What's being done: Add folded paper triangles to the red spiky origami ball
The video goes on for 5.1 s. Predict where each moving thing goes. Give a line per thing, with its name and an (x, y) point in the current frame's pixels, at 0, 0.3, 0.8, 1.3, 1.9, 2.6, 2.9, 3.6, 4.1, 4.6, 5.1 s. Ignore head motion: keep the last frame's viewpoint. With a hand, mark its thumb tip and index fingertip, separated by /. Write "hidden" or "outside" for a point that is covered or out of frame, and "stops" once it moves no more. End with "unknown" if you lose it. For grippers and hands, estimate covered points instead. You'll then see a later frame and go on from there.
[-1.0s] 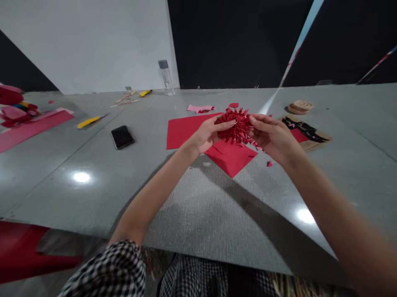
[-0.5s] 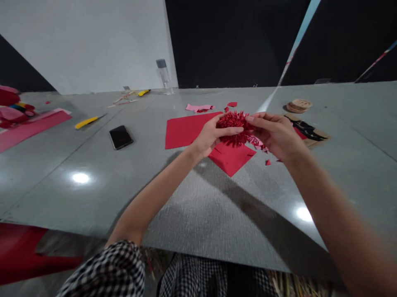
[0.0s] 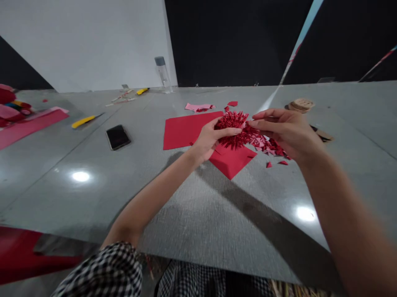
red spiky origami ball: (233, 130) (233, 129) (232, 127) (233, 126) (233, 128) (230, 127) (230, 124) (239, 120) (236, 121) (234, 123) (231, 124)
left hand: (244, 127)/(240, 119) (242, 125)/(238, 120) (240, 123)/(235, 118) (241, 121)/(235, 117) (244, 129)/(240, 119) (239, 122)/(232, 116) (236, 113)/(230, 112) (245, 113)/(234, 108) (243, 117)/(236, 109) (244, 117)/(238, 110) (242, 118)/(237, 114)
right hand: (249, 122)/(253, 118) (251, 122)/(257, 117) (250, 122)/(252, 118) (249, 123)/(254, 119) (247, 124)/(251, 123) (256, 123)/(259, 118) (250, 124)/(250, 122) (250, 109)/(252, 103) (249, 104)/(247, 112) (246, 106)/(246, 106) (243, 111)/(246, 107)

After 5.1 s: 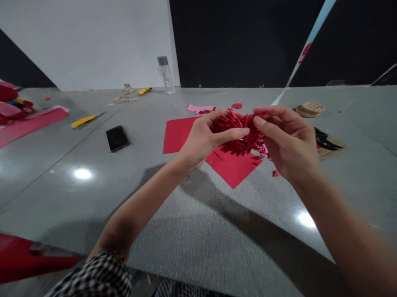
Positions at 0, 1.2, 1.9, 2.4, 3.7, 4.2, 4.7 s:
red spiky origami ball: (238, 133) (235, 134) (233, 134) (233, 135) (228, 133) stops
left hand: (252, 128)/(245, 121) (249, 131)/(242, 125) (247, 132)/(244, 122) (246, 132)/(245, 122) (242, 129)/(234, 124) (241, 127)/(235, 124) (242, 124)/(237, 120)
right hand: (253, 118)/(256, 114) (252, 123)/(256, 122) (251, 123)/(256, 120) (248, 125)/(249, 124) (243, 130)/(244, 132) (245, 127)/(246, 122) (247, 125)/(248, 121)

